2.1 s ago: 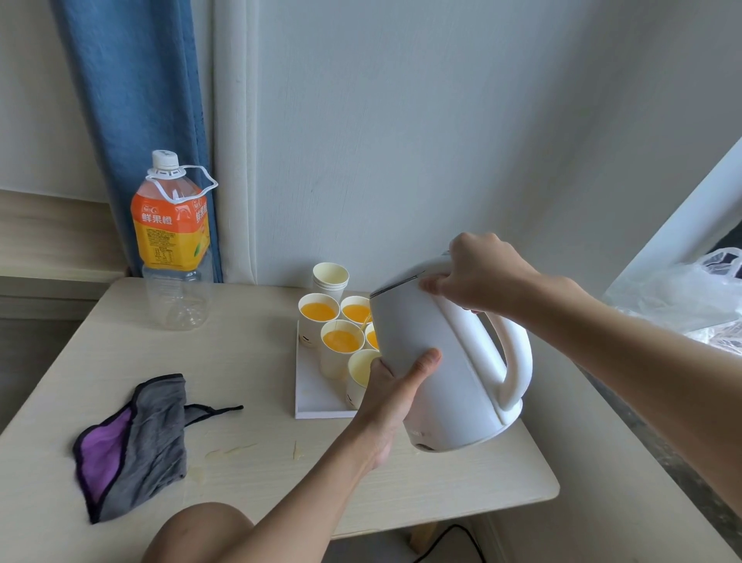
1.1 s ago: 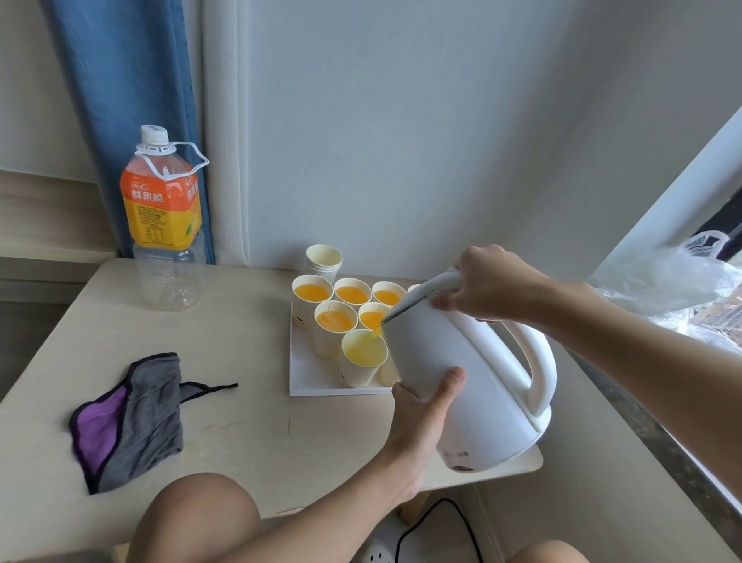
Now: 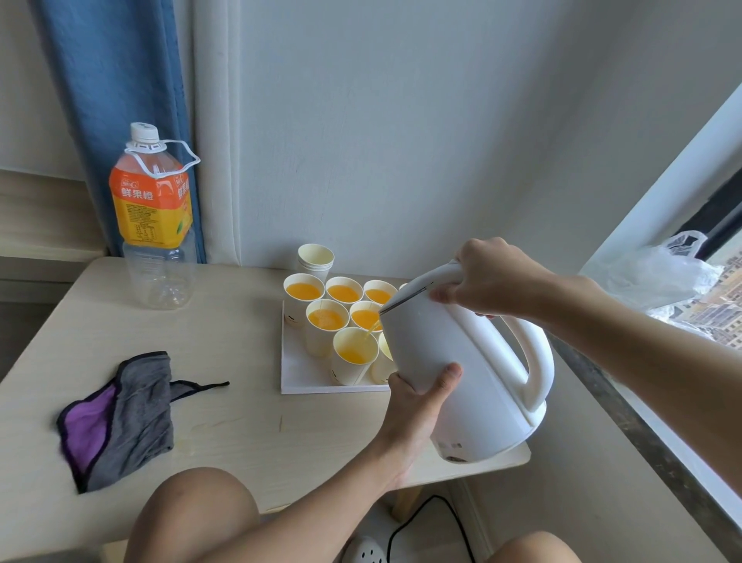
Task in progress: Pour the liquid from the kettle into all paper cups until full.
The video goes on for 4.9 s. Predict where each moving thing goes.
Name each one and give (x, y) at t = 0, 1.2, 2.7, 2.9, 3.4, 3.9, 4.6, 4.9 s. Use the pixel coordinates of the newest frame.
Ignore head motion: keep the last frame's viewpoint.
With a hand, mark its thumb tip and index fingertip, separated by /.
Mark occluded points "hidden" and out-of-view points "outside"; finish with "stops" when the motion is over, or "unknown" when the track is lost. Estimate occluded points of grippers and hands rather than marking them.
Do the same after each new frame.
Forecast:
left hand: (465, 371)/(433, 368) (466, 369)/(435, 366) (465, 368)/(437, 368) (464, 368)/(437, 367) (462, 367)/(436, 368) (464, 366)/(436, 369) (465, 365)/(425, 357) (479, 359)/(443, 363)
right hand: (432, 291)/(463, 294) (433, 292)/(464, 295) (430, 292)/(462, 293) (429, 292)/(461, 292) (426, 292)/(459, 291) (429, 293)/(459, 291) (445, 289)/(479, 289) (456, 289)/(489, 296)

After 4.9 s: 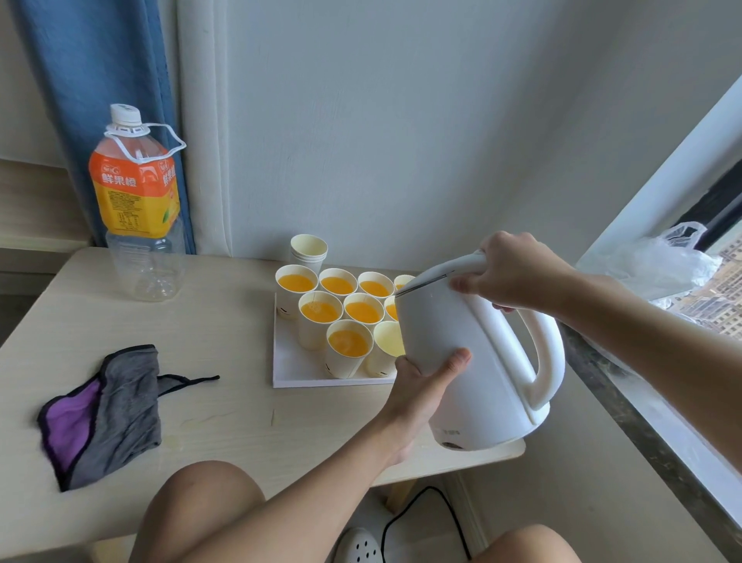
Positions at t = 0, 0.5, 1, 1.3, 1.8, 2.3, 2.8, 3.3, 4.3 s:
white electric kettle: (471, 353) (482, 362) (488, 365) stops
left hand: (475, 353)/(438, 356) (483, 359)/(458, 366) (484, 365)/(464, 373) (485, 366)/(463, 375) (487, 367)/(465, 375) (486, 369)/(465, 378) (493, 371)/(469, 376) (494, 368)/(469, 375) (480, 367)/(480, 373)
right hand: (453, 280)/(486, 287) (457, 291)/(488, 297) (456, 294)/(487, 297) (454, 292)/(484, 293) (456, 292)/(484, 293) (457, 295)/(484, 296) (457, 296)/(486, 299) (454, 295)/(485, 297) (453, 292)/(475, 291)

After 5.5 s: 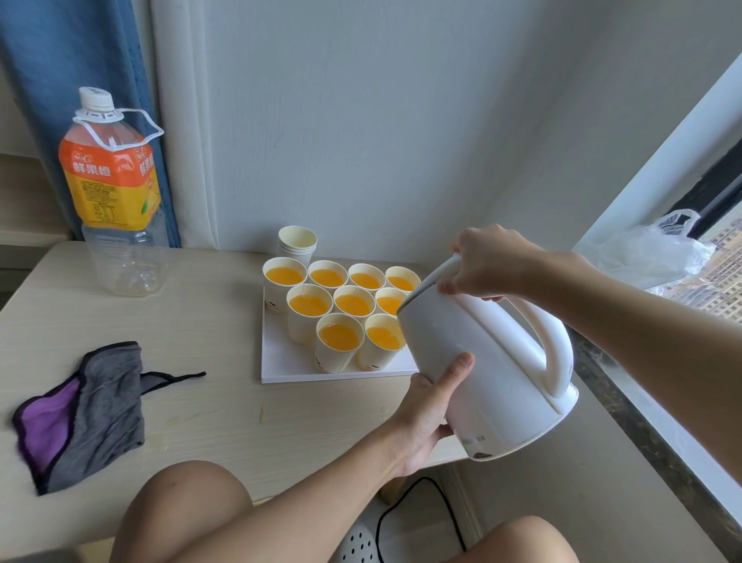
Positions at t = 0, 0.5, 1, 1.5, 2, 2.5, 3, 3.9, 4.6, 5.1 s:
white electric kettle: (483, 356) (484, 356) (483, 355) (485, 355) (484, 355) (484, 356) (469, 347) (438, 321) (439, 322) (405, 287)
left hand: (475, 360)/(471, 368) (473, 361)/(473, 367) (472, 360)/(474, 366) (473, 360)/(477, 366) (472, 360)/(477, 367) (477, 360)/(476, 368) (470, 349)/(443, 353) (440, 334)/(421, 344) (443, 326)/(421, 340) (415, 294)/(381, 300)
right hand: (444, 283)/(465, 281) (444, 283)/(466, 280) (443, 284)/(462, 280) (443, 283)/(462, 280) (445, 283)/(462, 280) (444, 284)/(462, 281) (440, 274)/(466, 265) (374, 262)/(386, 239) (381, 262)/(396, 239) (392, 215)/(407, 196)

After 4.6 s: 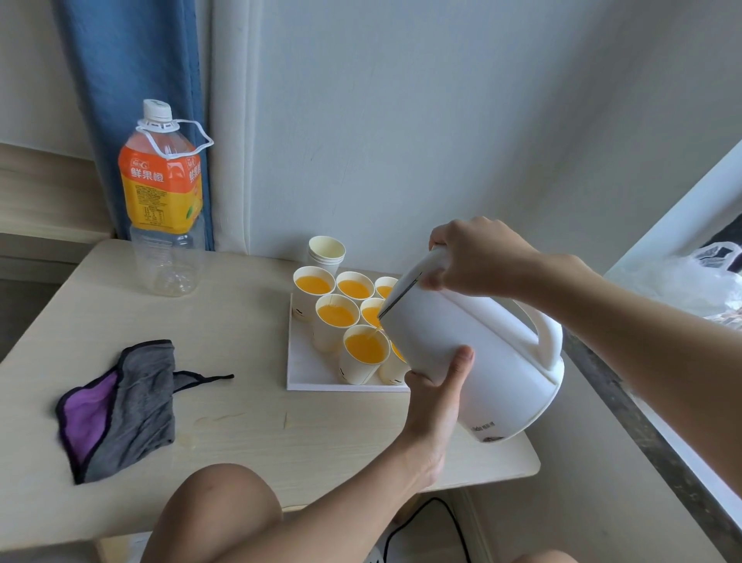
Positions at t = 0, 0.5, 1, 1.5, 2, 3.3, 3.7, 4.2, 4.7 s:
white electric kettle: (472, 342) (440, 305) (427, 296) (405, 265) (389, 256) (395, 255) (399, 256) (426, 264) (427, 268)
left hand: (479, 348)/(449, 359) (451, 313)/(411, 316) (429, 296)/(416, 309) (402, 259)/(385, 279) (384, 249)/(379, 273) (386, 250)/(387, 272) (399, 249)/(379, 269) (416, 254)/(418, 274) (411, 255)/(423, 279)
right hand: (418, 279)/(432, 258) (431, 235)/(447, 216) (412, 220)/(410, 197) (395, 194)/(400, 181) (364, 186)/(367, 173) (364, 189)/(374, 186) (394, 186)/(393, 165) (410, 193)/(411, 178) (407, 199)/(410, 186)

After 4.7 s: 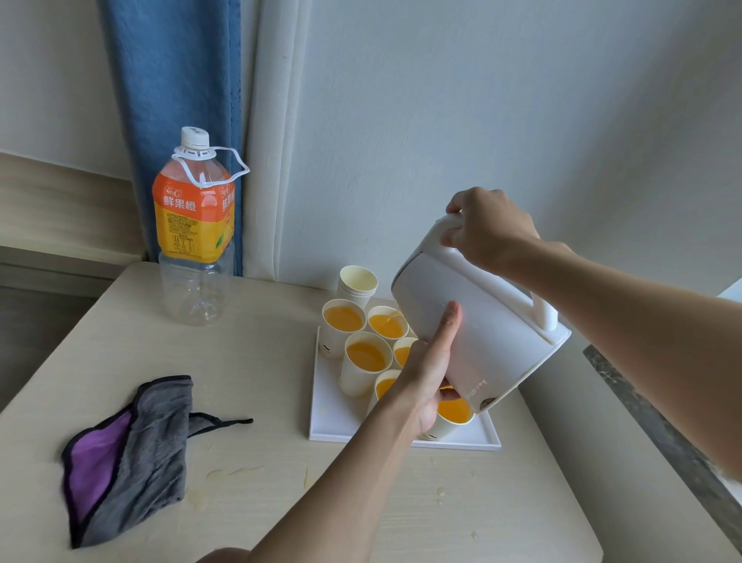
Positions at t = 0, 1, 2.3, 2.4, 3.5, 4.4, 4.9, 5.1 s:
white electric kettle: (475, 315) (517, 321) (524, 328) (525, 327) (554, 342) (554, 343) (574, 352) (571, 364)
left hand: (460, 302)/(468, 325) (506, 308)/(492, 327) (514, 310)/(509, 339) (517, 313)/(505, 333) (542, 320)/(538, 347) (537, 322)/(539, 349) (562, 339)/(549, 356) (567, 355)/(541, 370)
right hand: (454, 235)/(457, 220) (509, 245)/(517, 225) (505, 251)/(506, 234) (513, 250)/(516, 230) (527, 264)/(532, 248) (533, 262)/(536, 255) (576, 268)/(584, 256) (554, 278)/(560, 263)

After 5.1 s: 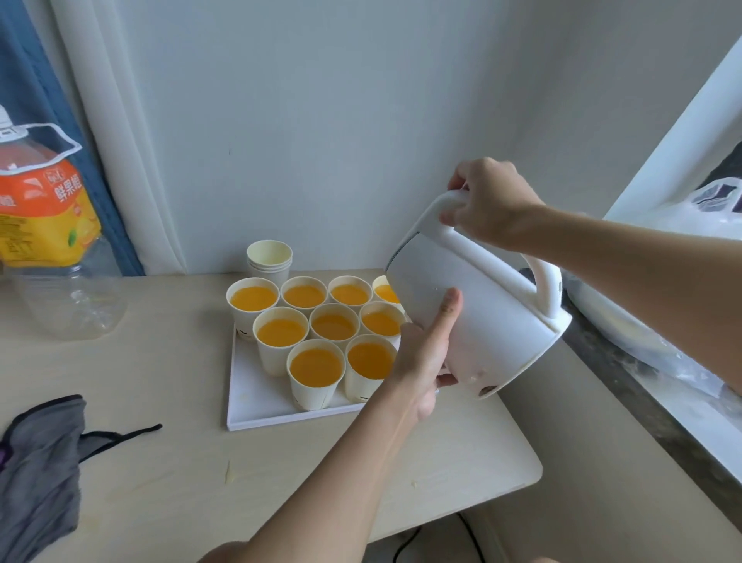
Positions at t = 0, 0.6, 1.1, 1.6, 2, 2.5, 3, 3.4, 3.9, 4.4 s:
white electric kettle: (474, 296) (467, 306) (462, 304) (468, 304) (457, 298) (407, 286) (400, 286) (397, 286) (397, 286) (368, 280)
left hand: (461, 287)/(454, 309) (452, 302)/(462, 318) (449, 301)/(459, 315) (456, 303)/(455, 314) (447, 297)/(436, 311) (403, 283)/(400, 306) (392, 287)/(403, 300) (389, 286)/(404, 296) (391, 287)/(404, 299) (361, 273)/(369, 295)
right hand: (445, 211)/(450, 193) (414, 221)/(411, 205) (406, 224)/(406, 208) (419, 218)/(415, 202) (416, 213)/(413, 196) (361, 202)/(346, 181) (342, 207)/(333, 194) (336, 207)/(327, 198) (337, 206)/(328, 198) (316, 188)/(305, 179)

